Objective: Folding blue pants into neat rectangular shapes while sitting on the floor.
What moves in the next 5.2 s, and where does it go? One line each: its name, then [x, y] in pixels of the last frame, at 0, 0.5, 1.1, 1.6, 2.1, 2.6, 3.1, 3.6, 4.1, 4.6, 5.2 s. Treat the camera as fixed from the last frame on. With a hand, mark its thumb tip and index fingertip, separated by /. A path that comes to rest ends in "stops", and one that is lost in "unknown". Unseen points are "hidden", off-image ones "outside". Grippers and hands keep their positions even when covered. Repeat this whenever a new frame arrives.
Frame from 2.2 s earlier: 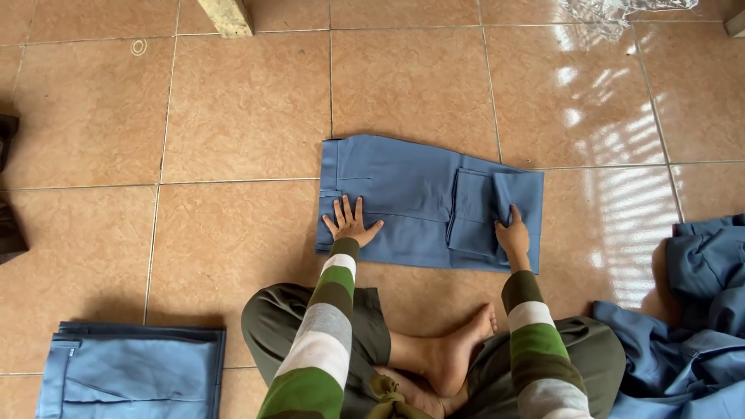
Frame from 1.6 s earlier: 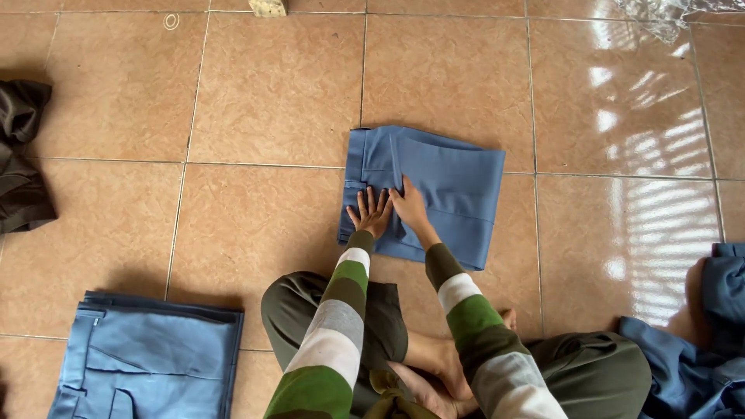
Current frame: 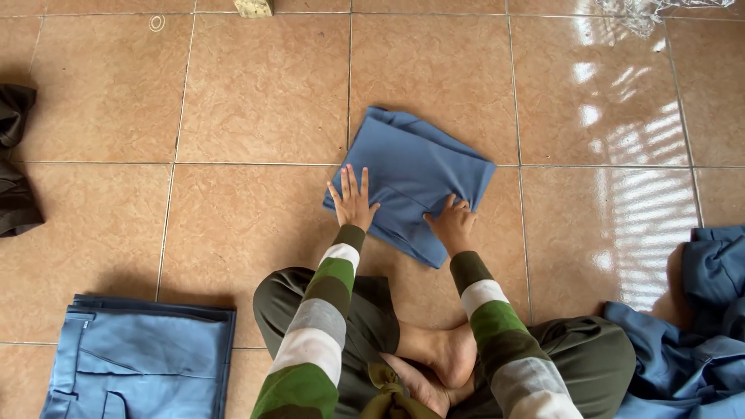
blue pants with flap pocket: [410, 184] [441, 188] [440, 193] [440, 193] [439, 195] [530, 172] [446, 195] [440, 189] [440, 189] [440, 189] [435, 194]
left hand: [377, 204]/[364, 169] [418, 230]/[408, 203] [415, 229]/[405, 204] [413, 230]/[402, 204] [413, 229]/[403, 204] [476, 210]/[466, 194] [390, 190]/[387, 188] [433, 216]/[417, 190] [394, 186]/[369, 166] [423, 194]/[406, 166] [406, 196]/[380, 192]
right hand: [425, 216]/[455, 196] [421, 209]/[437, 191] [479, 205]/[505, 193] [441, 208]/[452, 189] [462, 214]/[492, 211] [514, 176]/[534, 149] [387, 220]/[397, 188] [433, 217]/[443, 192] [502, 201]/[528, 189] [467, 192]/[488, 174] [454, 196]/[473, 201]

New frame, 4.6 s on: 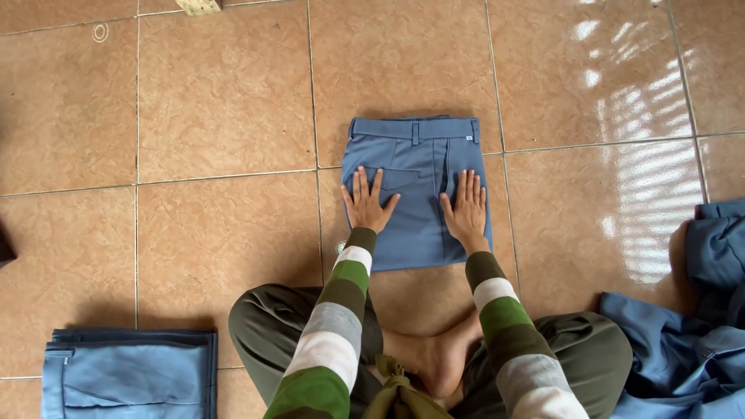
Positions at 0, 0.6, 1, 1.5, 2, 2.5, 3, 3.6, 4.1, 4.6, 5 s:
blue pants with flap pocket: [416, 191] [412, 194] [424, 194] [378, 182] [232, 219] [146, 313] [122, 406] outside stops
left hand: [399, 195]/[378, 169] [383, 199]/[356, 195] [381, 179]/[366, 183] [321, 179]/[324, 181] [171, 251]/[178, 245] [106, 366]/[112, 358] outside outside outside unknown
right hand: [441, 193]/[462, 171] [430, 196]/[452, 198] [454, 188]/[471, 191] [409, 178]/[435, 170] [250, 205]/[288, 182] [143, 299]/[172, 266] [117, 380]/[122, 342] outside/[98, 416] [136, 392]/[124, 367] [107, 377]/[90, 348] [129, 407]/[109, 383]

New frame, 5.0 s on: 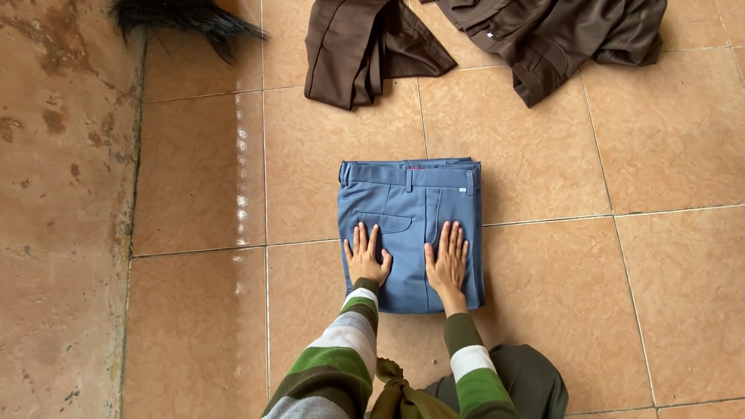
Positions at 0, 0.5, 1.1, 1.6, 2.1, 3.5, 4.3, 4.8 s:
left hand: [386, 253]/[377, 224] [386, 254]/[378, 225] [386, 257]/[378, 228] [388, 256]/[379, 227] [418, 246]/[406, 222] outside outside outside
right hand: [427, 245]/[447, 223] [500, 248]/[524, 241] [424, 250]/[440, 226] [441, 252]/[461, 232] [486, 277]/[512, 252] outside outside outside

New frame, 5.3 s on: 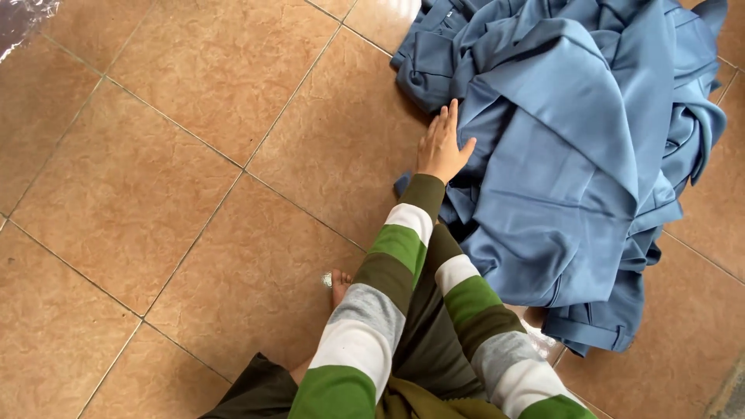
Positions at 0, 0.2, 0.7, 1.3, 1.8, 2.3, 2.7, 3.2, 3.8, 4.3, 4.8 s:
blue pants with red inner label: [565, 151] [558, 160] [528, 178] [491, 161] [412, 94] [357, 122] [281, 174] [198, 258] [227, 244] [194, 277] [188, 274]
left hand: [472, 140]/[454, 100] [446, 133]/[444, 118] [283, 119]/[274, 115] [454, 178]/[454, 164] [318, 126]/[310, 126] [324, 184]/[303, 165] [262, 221]/[255, 201] [207, 299]/[203, 296] [238, 283]/[247, 282] [200, 304]/[191, 292] [228, 319]/[218, 291]
right hand: [421, 147]/[458, 125] [410, 152]/[440, 128] [400, 145]/[405, 148] [384, 162]/[391, 154] [456, 117]/[421, 114] [334, 150]/[354, 160] [251, 188]/[287, 188] [195, 273]/[236, 261] [234, 285]/[263, 273] [241, 273]/[272, 246] [219, 232]/[238, 191]

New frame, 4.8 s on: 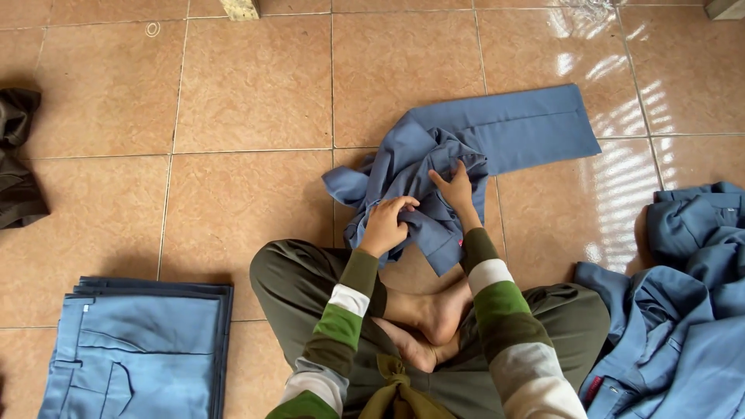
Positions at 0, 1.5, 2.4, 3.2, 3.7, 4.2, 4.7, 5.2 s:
blue pants with red inner label: [428, 175] [435, 176] [458, 159] [450, 137] [456, 117] [439, 151] [421, 169] [415, 173]
left hand: [399, 226]/[418, 204] [388, 206]/[376, 179] [452, 119]/[446, 116] [422, 162]/[414, 137] [406, 77]/[400, 33] [446, 145]/[424, 127] [429, 119]/[398, 139] [382, 95]/[357, 123]
right hand: [429, 171]/[459, 162] [477, 166]/[484, 160] [490, 112]/[477, 108] [534, 101]/[525, 80] [528, 106]/[540, 71] [427, 155]/[436, 129] [433, 195]/[435, 172] [444, 202]/[454, 172]

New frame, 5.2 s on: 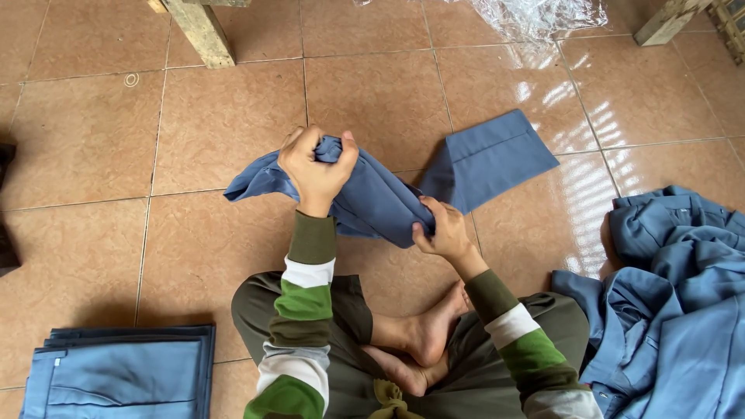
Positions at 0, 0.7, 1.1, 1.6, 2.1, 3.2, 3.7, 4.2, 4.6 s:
blue pants with red inner label: [384, 200] [384, 201] [447, 94] [412, 194] [409, 197] [366, 208] stops
left hand: [346, 131]/[324, 157] [262, 106]/[264, 145] [222, 78]/[243, 92] [325, 197]/[303, 181] [351, 216]/[356, 197] [252, 168]/[240, 172] [255, 172]/[245, 173] [259, 170]/[249, 170] [263, 171]/[252, 172]
right hand: [415, 226]/[422, 197] [419, 201]/[423, 191] [561, 102]/[588, 45] [410, 236]/[407, 224] [407, 237]/[407, 216] [466, 226]/[462, 214] [453, 239]/[450, 228] [463, 221]/[460, 203] [453, 242]/[462, 234]

